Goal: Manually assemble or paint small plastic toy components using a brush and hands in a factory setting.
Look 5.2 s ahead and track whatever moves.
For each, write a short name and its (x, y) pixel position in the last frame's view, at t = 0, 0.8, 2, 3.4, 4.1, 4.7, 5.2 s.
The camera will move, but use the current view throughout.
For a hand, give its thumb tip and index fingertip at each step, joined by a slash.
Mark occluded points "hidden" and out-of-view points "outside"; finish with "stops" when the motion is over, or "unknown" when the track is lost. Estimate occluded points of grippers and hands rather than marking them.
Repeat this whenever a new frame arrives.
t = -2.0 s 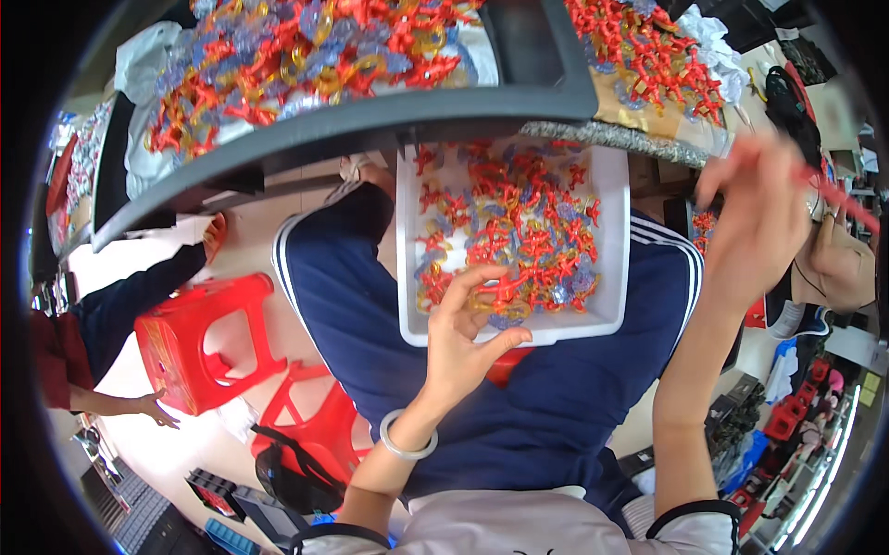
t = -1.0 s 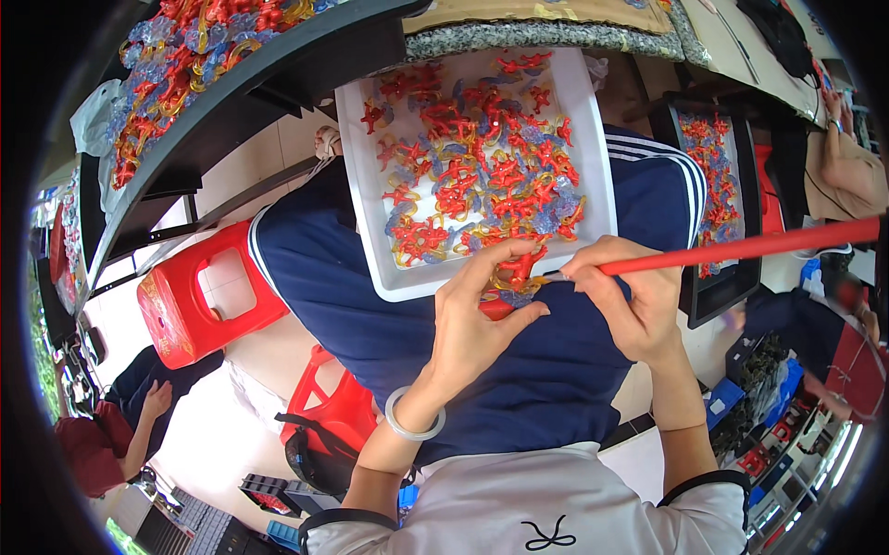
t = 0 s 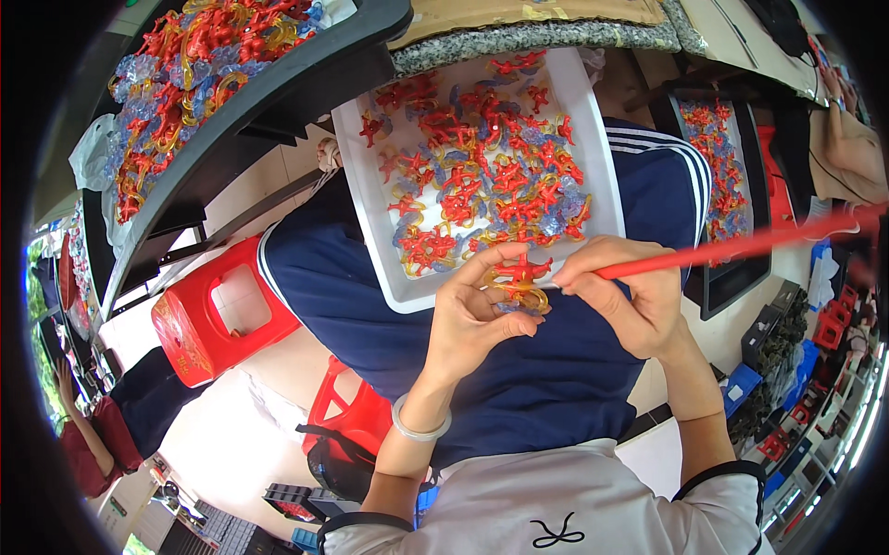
red-handled paintbrush: (694, 255) (689, 297) (672, 342) (698, 283) (678, 269) hidden hidden
red, amber and blue toy figure: (522, 286) (512, 276) (515, 280) (514, 293) (83, 276) hidden hidden
left hand: (542, 325)/(521, 246) (532, 306)/(510, 240) (545, 311)/(505, 243) (535, 335)/(500, 250) (137, 240)/(50, 252) unknown
right hand: (576, 279)/(572, 276) (597, 288)/(585, 275) (573, 315)/(577, 301) (687, 280)/(660, 238) (691, 193)/(692, 175) (714, 173)/(705, 158) (723, 141)/(715, 129)

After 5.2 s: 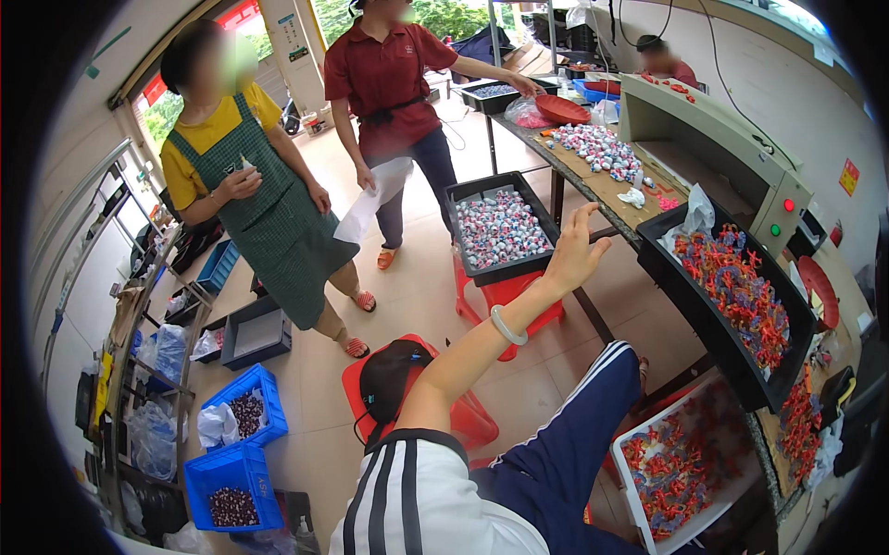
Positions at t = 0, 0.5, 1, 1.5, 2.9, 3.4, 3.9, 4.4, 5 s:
left hand: (607, 242)/(593, 206) (646, 172)/(638, 157) (599, 134)/(587, 123) (577, 120)/(569, 115) (599, 356)/(591, 327) (601, 407)/(591, 370) (607, 409)/(598, 373) (646, 450)/(665, 439) (669, 437)/(678, 424)
right hand: outside/(745, 553) outside outside outside outside outside outside outside (714, 538)/(721, 532)

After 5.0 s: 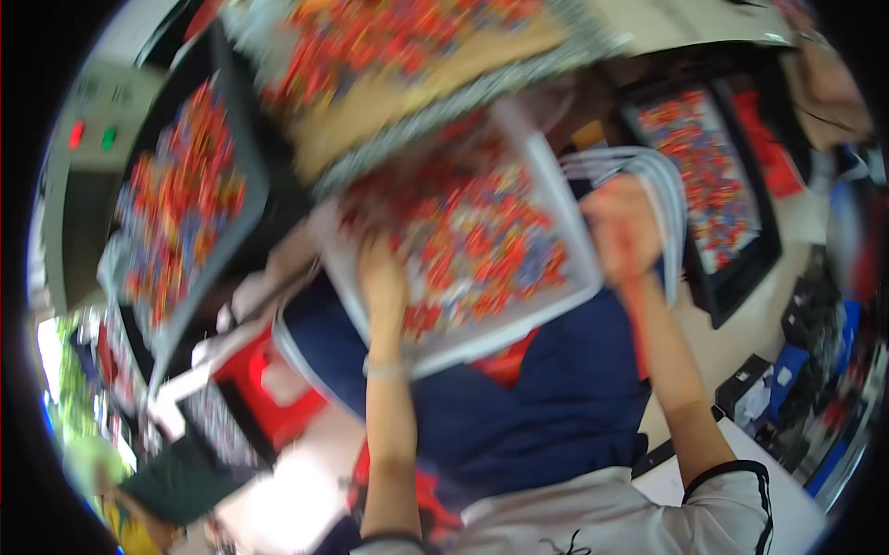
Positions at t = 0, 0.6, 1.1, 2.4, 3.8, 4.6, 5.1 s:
red-handled paintbrush: (629, 277) (562, 294) (643, 326) (596, 257) (472, 261) (523, 296) (580, 268)
red, amber and blue toy figure: hidden (450, 265) (492, 303) (485, 307) (447, 311) (469, 301) (468, 302)
left hand: (408, 249)/(391, 234) (449, 275)/(438, 249) (511, 331)/(480, 273) (506, 339)/(485, 275) (469, 322)/(446, 273) (486, 337)/(465, 275) (491, 338)/(467, 272)
right hand: (596, 214)/(591, 205) (496, 269)/(478, 247) (553, 327)/(541, 310) (499, 308)/(509, 303) (471, 325)/(489, 319) (504, 322)/(499, 318) (490, 312)/(494, 304)

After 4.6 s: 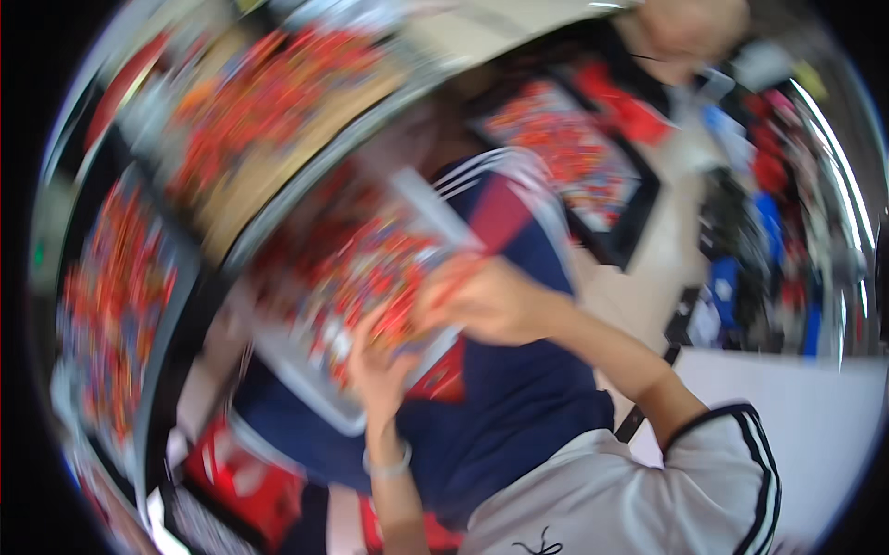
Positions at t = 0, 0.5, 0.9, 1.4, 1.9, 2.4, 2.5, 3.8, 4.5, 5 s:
red-handled paintbrush: (442, 296) (483, 243) (489, 243) (464, 287) (469, 291) (487, 283) (493, 305) (498, 336) (353, 297) (337, 313)
red, amber and blue toy figure: (394, 327) (394, 328) (391, 328) (377, 333) (381, 331) (393, 328) (393, 330) (398, 328) (340, 327) (356, 322)
slim dark metal blade tool: (483, 22) (483, 22) (483, 22) (483, 22) (483, 22) (483, 22) (483, 22) (483, 22) (483, 22) (468, 10)
left hand: (424, 355)/(382, 305) (429, 353)/(383, 300) (416, 355)/(385, 297) (359, 358)/(371, 301) (424, 332)/(370, 301) (414, 332)/(377, 303) (415, 332)/(378, 303) (418, 338)/(380, 313) (354, 336)/(325, 304) (382, 342)/(342, 301)
right hand: (434, 325)/(428, 326) (418, 320)/(418, 314) (424, 314)/(424, 311) (421, 316)/(403, 304) (425, 316)/(409, 312) (416, 333)/(414, 328) (409, 327)/(408, 322) (402, 307)/(399, 304) (399, 282)/(403, 271) (474, 17)/(479, 10)

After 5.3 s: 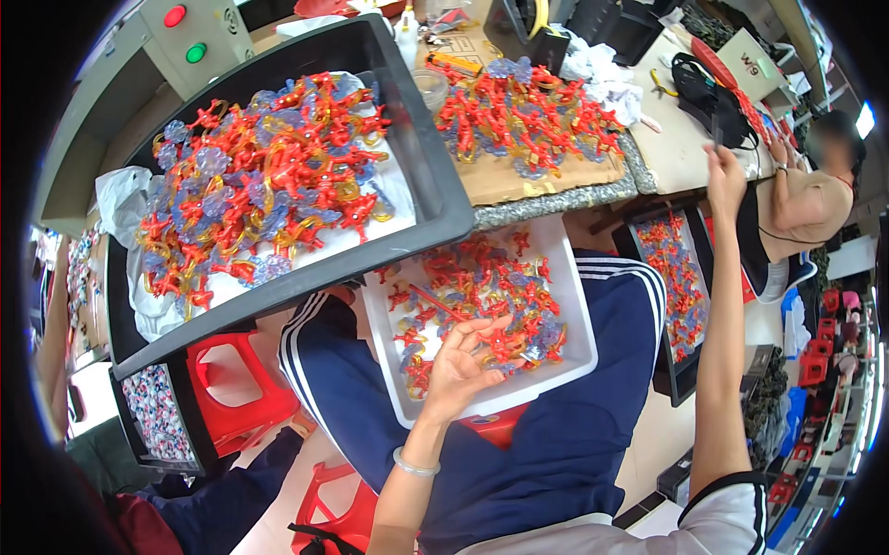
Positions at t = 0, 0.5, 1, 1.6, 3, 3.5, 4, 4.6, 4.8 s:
slim dark metal blade tool: (717, 136) (565, 349) (553, 341) (543, 346) stops
left hand: (506, 377)/(492, 320) (514, 364)/(502, 306) (509, 372)/(501, 316) (499, 369)/(508, 327) (482, 355)/(513, 331) stops
right hand: (711, 153)/(709, 151) (570, 355)/(558, 343) (551, 346)/(539, 331) (545, 346)/(544, 335) stops

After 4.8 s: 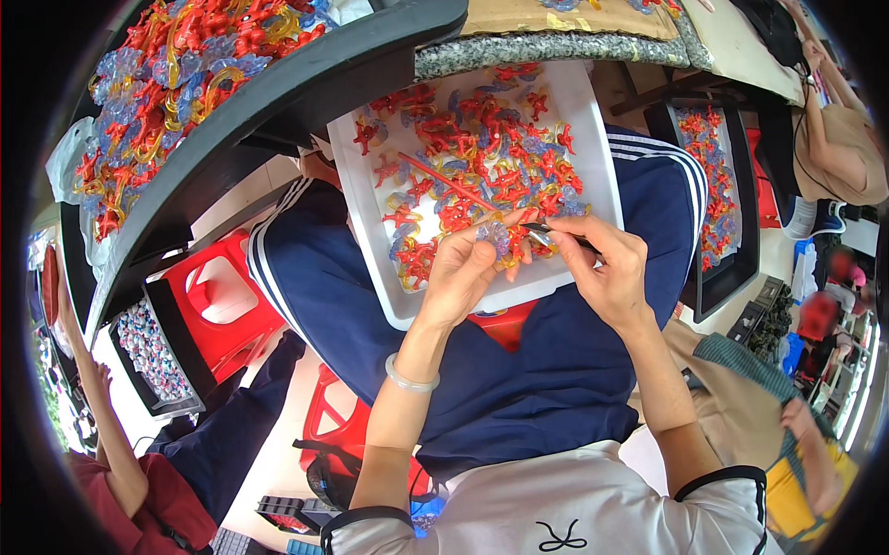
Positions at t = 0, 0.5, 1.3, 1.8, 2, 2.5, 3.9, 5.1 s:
red, amber and blue toy figure: (506, 240) (506, 238) (508, 238) (505, 239) (505, 240) (509, 241) (504, 242) (523, 237)
slim dark metal blade tool: (560, 234) (567, 233) (574, 235) (562, 232) (562, 233) (564, 236) (560, 236) (583, 239)
left hand: (483, 242)/(525, 211) (484, 242)/(525, 209) (490, 247)/(528, 210) (482, 240)/(523, 207) (482, 242)/(523, 211) (485, 246)/(527, 213) (480, 249)/(519, 213) (505, 254)/(530, 213)

